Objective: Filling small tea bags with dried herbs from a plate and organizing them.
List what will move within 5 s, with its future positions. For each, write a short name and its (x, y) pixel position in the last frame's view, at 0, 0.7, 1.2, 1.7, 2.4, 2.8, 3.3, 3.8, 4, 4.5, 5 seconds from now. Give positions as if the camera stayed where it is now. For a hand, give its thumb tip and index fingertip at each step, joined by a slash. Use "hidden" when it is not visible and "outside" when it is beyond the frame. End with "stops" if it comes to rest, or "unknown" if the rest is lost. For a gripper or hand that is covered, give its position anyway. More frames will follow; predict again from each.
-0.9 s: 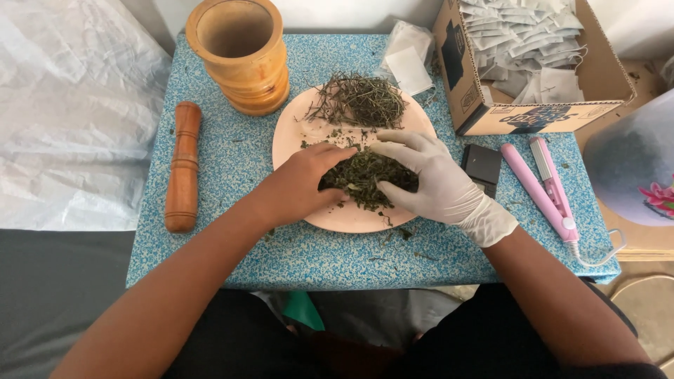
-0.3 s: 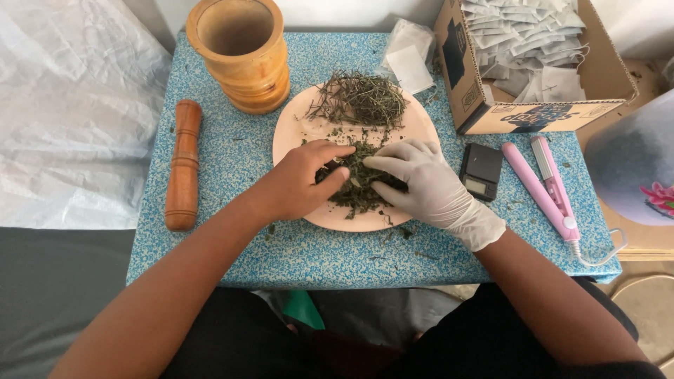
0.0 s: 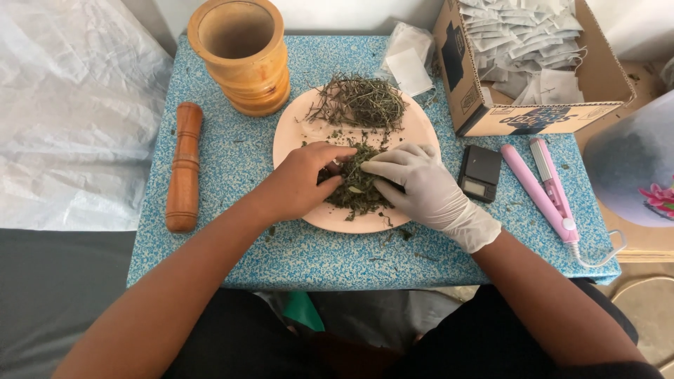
left hand: (337, 176)/(355, 150) (346, 165)/(354, 159) (344, 158)/(351, 151) (342, 162)/(350, 131) (342, 160)/(349, 142) (346, 159)/(356, 135) (347, 159)/(356, 133) (346, 160)/(351, 148) (343, 157)/(350, 143) (348, 157)/(350, 146) (346, 158)/(348, 157)
right hand: (377, 180)/(365, 168) (380, 171)/(376, 163) (380, 157)/(373, 145) (364, 166)/(360, 147) (365, 173)/(362, 166) (364, 163)/(357, 145) (363, 156)/(358, 150) (363, 157)/(360, 147) (365, 155)/(359, 144) (368, 148)/(362, 136) (383, 134)/(383, 123)

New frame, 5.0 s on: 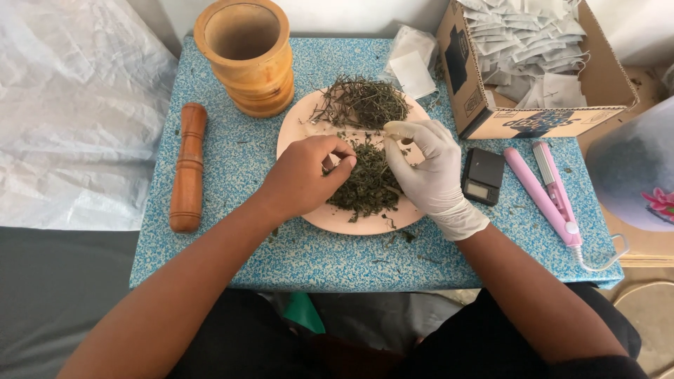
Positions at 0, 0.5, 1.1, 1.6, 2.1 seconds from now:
left hand: (350, 159)/(352, 159) (354, 164)/(357, 147) (353, 171)/(357, 158) (354, 176)/(356, 167) (361, 180)/(354, 151)
right hand: (388, 136)/(387, 125) (370, 155)/(361, 133) (366, 169)/(358, 152) (365, 171)/(357, 153) (362, 169)/(355, 138)

